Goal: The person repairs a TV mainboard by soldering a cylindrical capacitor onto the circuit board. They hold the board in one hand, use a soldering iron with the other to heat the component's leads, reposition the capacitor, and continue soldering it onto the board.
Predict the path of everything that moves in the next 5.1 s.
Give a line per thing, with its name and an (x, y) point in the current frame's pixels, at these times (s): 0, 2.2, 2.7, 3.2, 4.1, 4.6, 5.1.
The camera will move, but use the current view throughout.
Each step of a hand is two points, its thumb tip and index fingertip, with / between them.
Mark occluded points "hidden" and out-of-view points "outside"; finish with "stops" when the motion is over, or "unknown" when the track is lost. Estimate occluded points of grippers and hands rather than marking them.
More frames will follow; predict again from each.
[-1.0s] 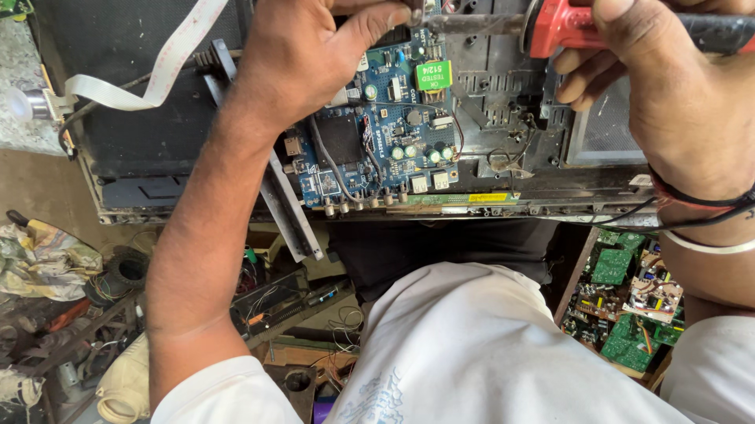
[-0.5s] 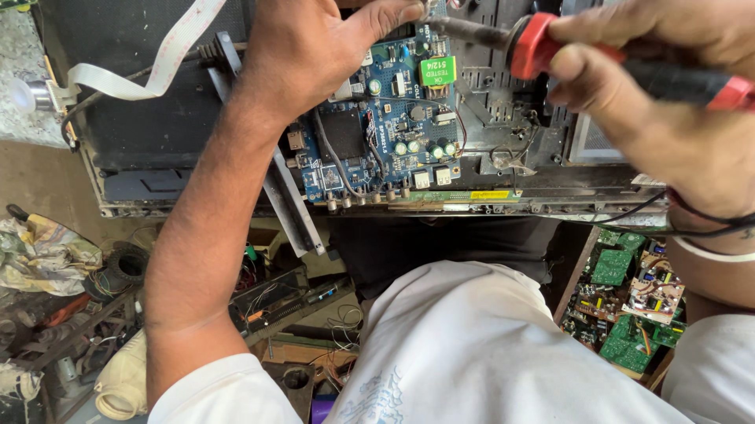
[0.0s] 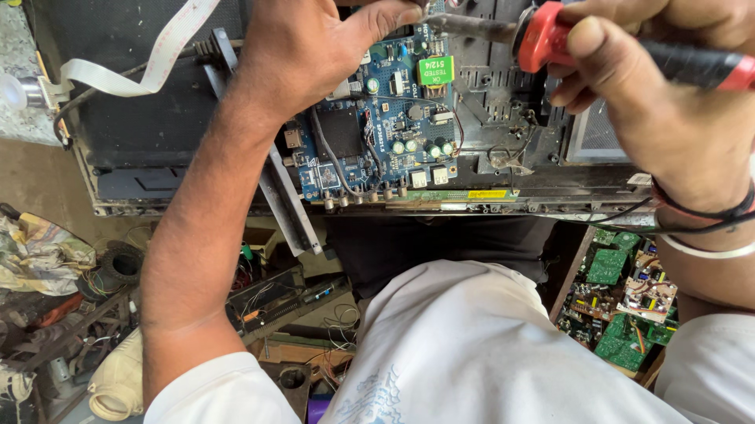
red and black soldering iron: (564, 41) (552, 91) (555, 53) (564, 71) (577, 59) (569, 66) (551, 114)
right hand: (578, 46)/(573, 44) (535, 101)/(548, 69) (563, 45)/(569, 53) (549, 81)/(566, 56) (570, 81)/(569, 57) (558, 84)/(553, 56) (535, 117)/(519, 95)

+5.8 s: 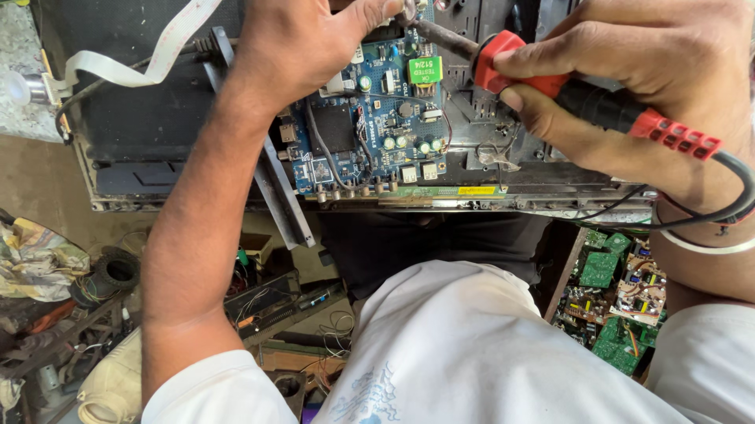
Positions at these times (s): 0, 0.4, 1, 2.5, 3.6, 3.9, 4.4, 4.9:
red and black soldering iron: (540, 79) (530, 106) (549, 64) (548, 84) (560, 51) (561, 50) (593, 44) (578, 40)
dark purple cylindrical capacitor: (403, 9) (401, 8) (402, 6) outside outside stops
left hand: outside/(363, 23) outside/(356, 16) outside/(365, 13) (392, 15)/outside (396, 7)/outside (393, 9)/outside (387, 12)/outside (381, 1)/outside
right hand: (517, 88)/(520, 64) (510, 113)/(499, 87) (515, 92)/(514, 62) (528, 92)/(534, 57) (543, 66)/(550, 33) (537, 68)/(547, 30) (573, 62)/(584, 31) (569, 43)/(574, 32)

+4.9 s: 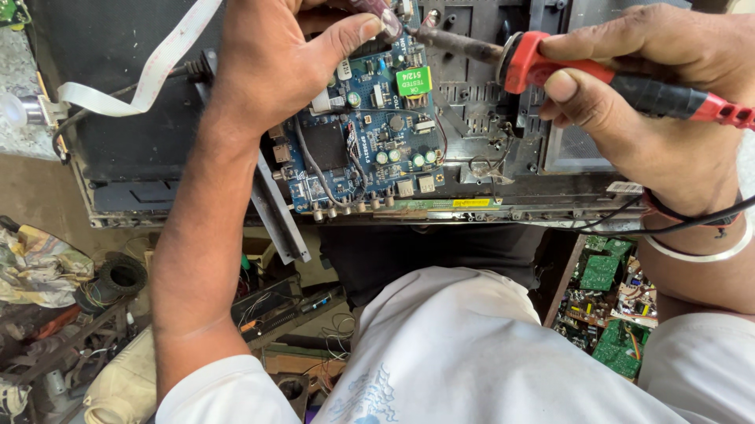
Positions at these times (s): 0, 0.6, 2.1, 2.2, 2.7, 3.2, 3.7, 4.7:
red and black soldering iron: (564, 69) (549, 59) (538, 73) (537, 82) (537, 70) (543, 73) (683, 3) (638, 146)
dark purple cylindrical capacitor: (379, 14) (372, 9) (380, 21) (383, 21) (374, 24) (372, 15) (376, 4) (443, 146)
blue TV mainboard: (356, 117) (354, 115) (355, 119) (355, 120) (354, 119) (355, 118) (379, 128) (379, 128)
left hand: (368, 29)/(370, 4) (377, 28)/(374, 1) (378, 46)/(377, 8) (379, 47)/(376, 10) (379, 53)/(375, 17) (377, 45)/(366, 18) (346, 13)/(335, 7) (425, 166)/(411, 132)
right hand: (555, 73)/(560, 60) (539, 57)/(546, 50) (518, 85)/(531, 62) (521, 88)/(528, 60) (520, 70)/(526, 57) (523, 68)/(535, 62) (620, 42)/(630, 42) (506, 144)/(593, 189)

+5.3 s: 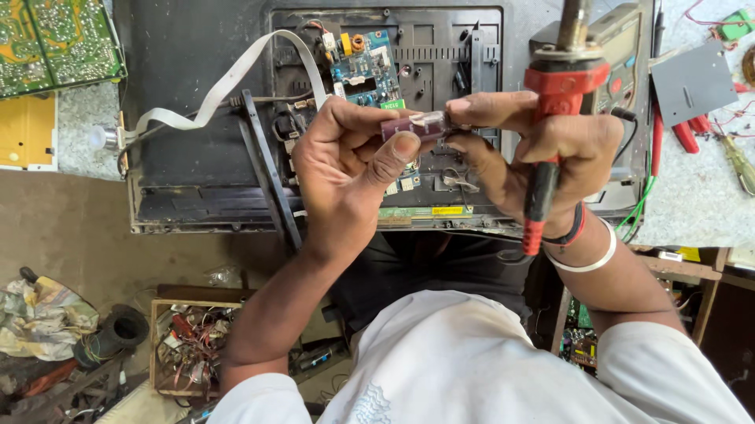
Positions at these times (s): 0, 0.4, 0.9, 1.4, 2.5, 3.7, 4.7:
red and black soldering iron: (559, 104) (566, 125) (616, 101) (604, 118) (637, 164) (564, 194) (565, 193)
dark purple cylindrical capacitor: (414, 127) (443, 155) (455, 172) (472, 196) (479, 204) (407, 140) (408, 140)
left hand: (405, 145)/(390, 130) (446, 170)/(446, 133) (453, 187)/(456, 154) (465, 205)/(475, 180) (479, 214)/(477, 183) (414, 153)/(399, 124) (415, 155)/(400, 126)
right hand: (463, 142)/(530, 146) (496, 143)/(547, 169) (516, 156)/(599, 146) (514, 188)/(599, 161) (539, 203)/(607, 210) (549, 200)/(568, 191) (553, 197)/(571, 198)

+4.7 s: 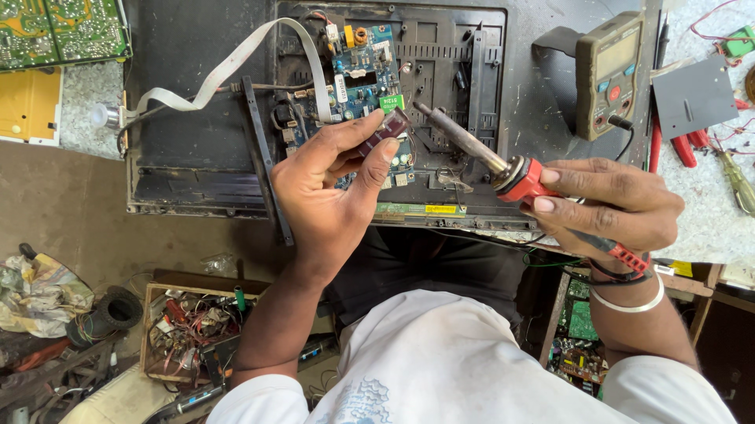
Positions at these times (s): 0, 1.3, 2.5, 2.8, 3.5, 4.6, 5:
red and black soldering iron: (540, 193) (561, 174) (463, 87) (459, 79) (459, 69) (457, 28) (453, 27)
dark purple cylindrical capacitor: (385, 130) (373, 100) (341, 43) (342, 45) (348, 42) stops
left hand: (391, 145)/(378, 116) (371, 118)/(364, 89) (347, 60)/(349, 24) (349, 57)/(353, 23) (355, 50)/(357, 24) (358, 53)/(357, 28) (360, 57)/(359, 33)
right hand: (529, 197)/(544, 197) (550, 183)/(568, 173) (463, 95)/(462, 73) (460, 95)/(456, 67) (458, 86)/(457, 52) (456, 37)/(457, 17) (452, 41)/(451, 16)

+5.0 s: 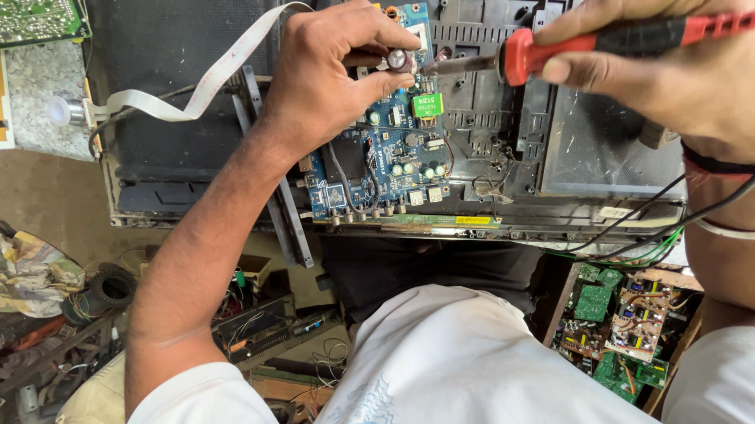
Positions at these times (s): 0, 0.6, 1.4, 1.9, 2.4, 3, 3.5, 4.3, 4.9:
red and black soldering iron: (547, 52) (536, 104) (549, 74) (548, 77) (538, 98) (540, 99) (587, 97) (669, 121) (712, 59)
dark purple cylindrical capacitor: (400, 60) (406, 57) (403, 57) (403, 55) (406, 46) (401, 54) (397, 55) (404, 63) (415, 103)
left hand: (409, 74)/(412, 46) (416, 76)/(423, 35) (405, 70)/(422, 32) (411, 75)/(417, 37) (419, 62)/(415, 30) (417, 73)/(412, 39) (413, 71)/(409, 42) (414, 74)/(407, 48) (429, 115)/(425, 87)
right hand: (544, 71)/(545, 36) (537, 126)/(521, 91) (536, 96)/(539, 59) (536, 104)/(535, 62) (536, 123)/(529, 82) (540, 126)/(533, 85) (574, 121)/(586, 86) (650, 144)/(684, 114) (640, 122)/(672, 83)

